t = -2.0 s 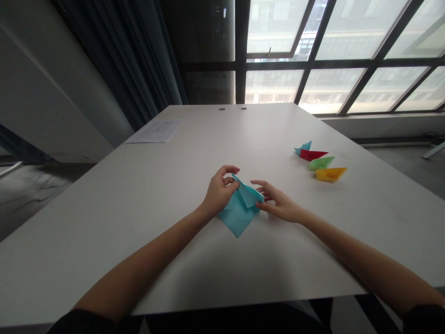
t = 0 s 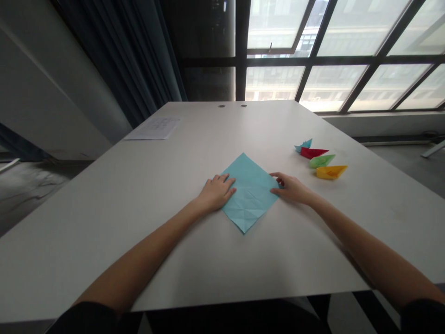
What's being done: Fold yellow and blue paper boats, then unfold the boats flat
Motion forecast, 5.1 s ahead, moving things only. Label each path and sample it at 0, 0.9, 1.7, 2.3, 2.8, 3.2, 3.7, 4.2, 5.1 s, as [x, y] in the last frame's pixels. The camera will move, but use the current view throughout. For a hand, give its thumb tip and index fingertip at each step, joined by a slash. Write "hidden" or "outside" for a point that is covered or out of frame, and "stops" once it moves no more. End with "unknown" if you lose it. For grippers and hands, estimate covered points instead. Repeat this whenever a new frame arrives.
light blue origami paper: [247, 193] [246, 190] [252, 195] [256, 204] [261, 204] [264, 190] [259, 183] [266, 178] [267, 175]
left hand: [234, 189]/[236, 180] [216, 192]/[210, 193] [215, 185]/[227, 182] [221, 192]/[234, 192] [243, 216]/[247, 204] [242, 193]/[239, 194] [236, 189]/[236, 180] [227, 167]/[224, 161] [224, 166]/[221, 157]
right hand: [272, 189]/[270, 176] [276, 187]/[279, 188] [281, 189]/[272, 183] [283, 198]/[265, 193] [281, 195]/[264, 189] [279, 194]/[264, 177] [260, 162]/[256, 155] [275, 161]/[274, 155] [277, 159]/[272, 152]

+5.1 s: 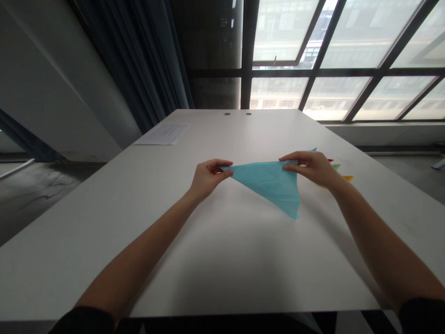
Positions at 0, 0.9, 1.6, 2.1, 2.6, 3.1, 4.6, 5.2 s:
light blue origami paper: [275, 183] [275, 181] [277, 185] [274, 192] [274, 192] [264, 205] [250, 187] [249, 185]
left hand: [235, 173]/[232, 164] [234, 173]/[231, 167] [233, 174]/[231, 171] [231, 180]/[230, 171] [228, 176]/[228, 173] [243, 194]/[245, 192] [243, 194]/[237, 184] [246, 196]/[234, 181]
right hand: [284, 168]/[280, 161] [289, 166]/[283, 161] [287, 168]/[281, 165] [281, 171]/[277, 169] [281, 171]/[277, 169] [264, 184]/[262, 183] [259, 189]/[255, 185] [267, 205]/[263, 199]

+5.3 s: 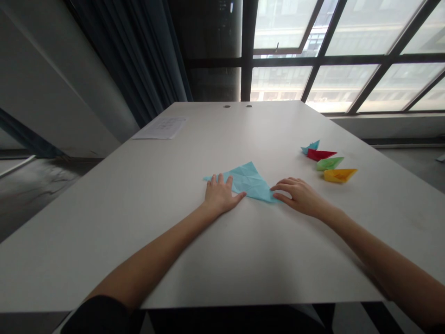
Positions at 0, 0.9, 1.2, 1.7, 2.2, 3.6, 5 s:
light blue origami paper: [248, 181] [247, 177] [249, 178] [251, 178] [259, 183] [275, 187] [287, 195]
left hand: [245, 193]/[231, 177] [258, 197]/[246, 185] [259, 196]/[247, 183] [262, 199]/[248, 182] [266, 204]/[259, 190] [237, 161]/[240, 162] [243, 174]/[243, 170]
right hand: [274, 196]/[270, 193] [272, 199]/[268, 202] [276, 202]/[273, 206] [270, 205]/[271, 202] [291, 216]/[279, 191] [293, 174]/[285, 169] [302, 175]/[296, 173]

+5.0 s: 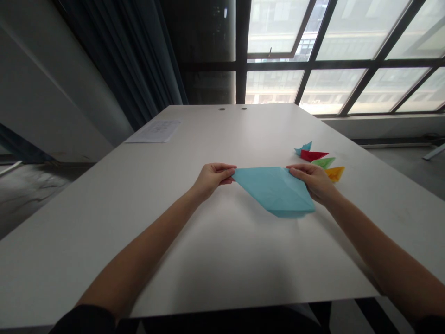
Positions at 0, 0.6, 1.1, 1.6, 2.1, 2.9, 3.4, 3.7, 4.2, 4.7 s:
light blue origami paper: [276, 189] [269, 199] [269, 198] [269, 198] [263, 196] [260, 195] [259, 192] [259, 191] [254, 179] [257, 178]
left hand: [236, 171]/[236, 168] [232, 179]/[235, 172] [232, 175]/[235, 173] [231, 175]/[233, 175] [241, 186]/[240, 185] [248, 195]/[240, 183] [251, 200]/[240, 182] [252, 200]/[240, 181] [247, 190]/[235, 184] [238, 187]/[236, 176]
right hand: [289, 171]/[285, 170] [274, 176]/[271, 173] [275, 176]/[272, 173] [274, 176]/[271, 174] [268, 175]/[265, 174] [262, 186]/[258, 186] [261, 212]/[261, 215] [273, 228]/[267, 213] [269, 192]/[271, 183] [273, 185]/[276, 173]

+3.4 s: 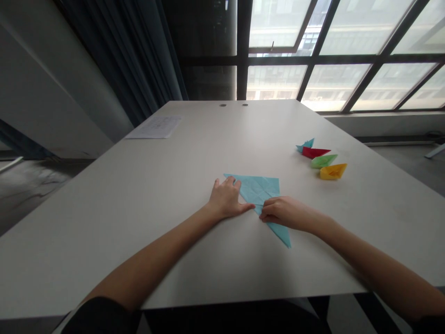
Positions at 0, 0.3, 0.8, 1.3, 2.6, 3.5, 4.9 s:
light blue origami paper: [263, 197] [263, 197] [257, 183] [260, 182] [259, 182] [255, 190] [263, 180]
left hand: [254, 206]/[241, 185] [255, 206]/[242, 185] [249, 195]/[237, 187] [240, 192]/[237, 179] [234, 200]/[244, 202] [232, 189]/[227, 170] [236, 182]/[237, 178]
right hand: [264, 220]/[264, 223] [278, 239]/[271, 221] [274, 198]/[275, 187] [278, 189]/[280, 175] [284, 184]/[281, 178] [286, 182]/[288, 181] [295, 181]/[293, 178]

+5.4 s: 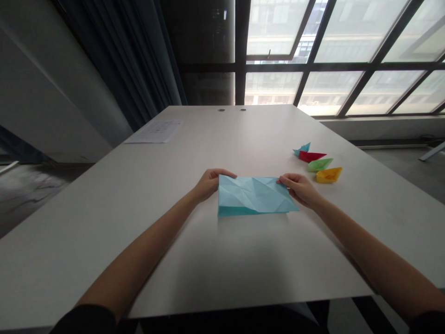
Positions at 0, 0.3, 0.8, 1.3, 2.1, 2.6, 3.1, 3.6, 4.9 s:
light blue origami paper: [255, 195] [257, 197] [254, 193] [257, 186] [257, 184] [252, 190] [248, 200] [256, 201] [255, 187]
left hand: [231, 178]/[235, 177] [232, 184]/[238, 181] [240, 185]/[241, 182] [245, 182]/[250, 180] [248, 185]/[249, 184] [241, 180]/[241, 179] [234, 183]/[239, 181] [238, 184]/[246, 186] [243, 183]/[239, 179]
right hand: [280, 179]/[277, 182] [278, 182]/[274, 177] [275, 183]/[272, 179] [274, 185]/[270, 184] [272, 190]/[266, 186] [275, 184]/[274, 178] [281, 188]/[271, 176] [275, 184]/[275, 185] [269, 185]/[268, 181]

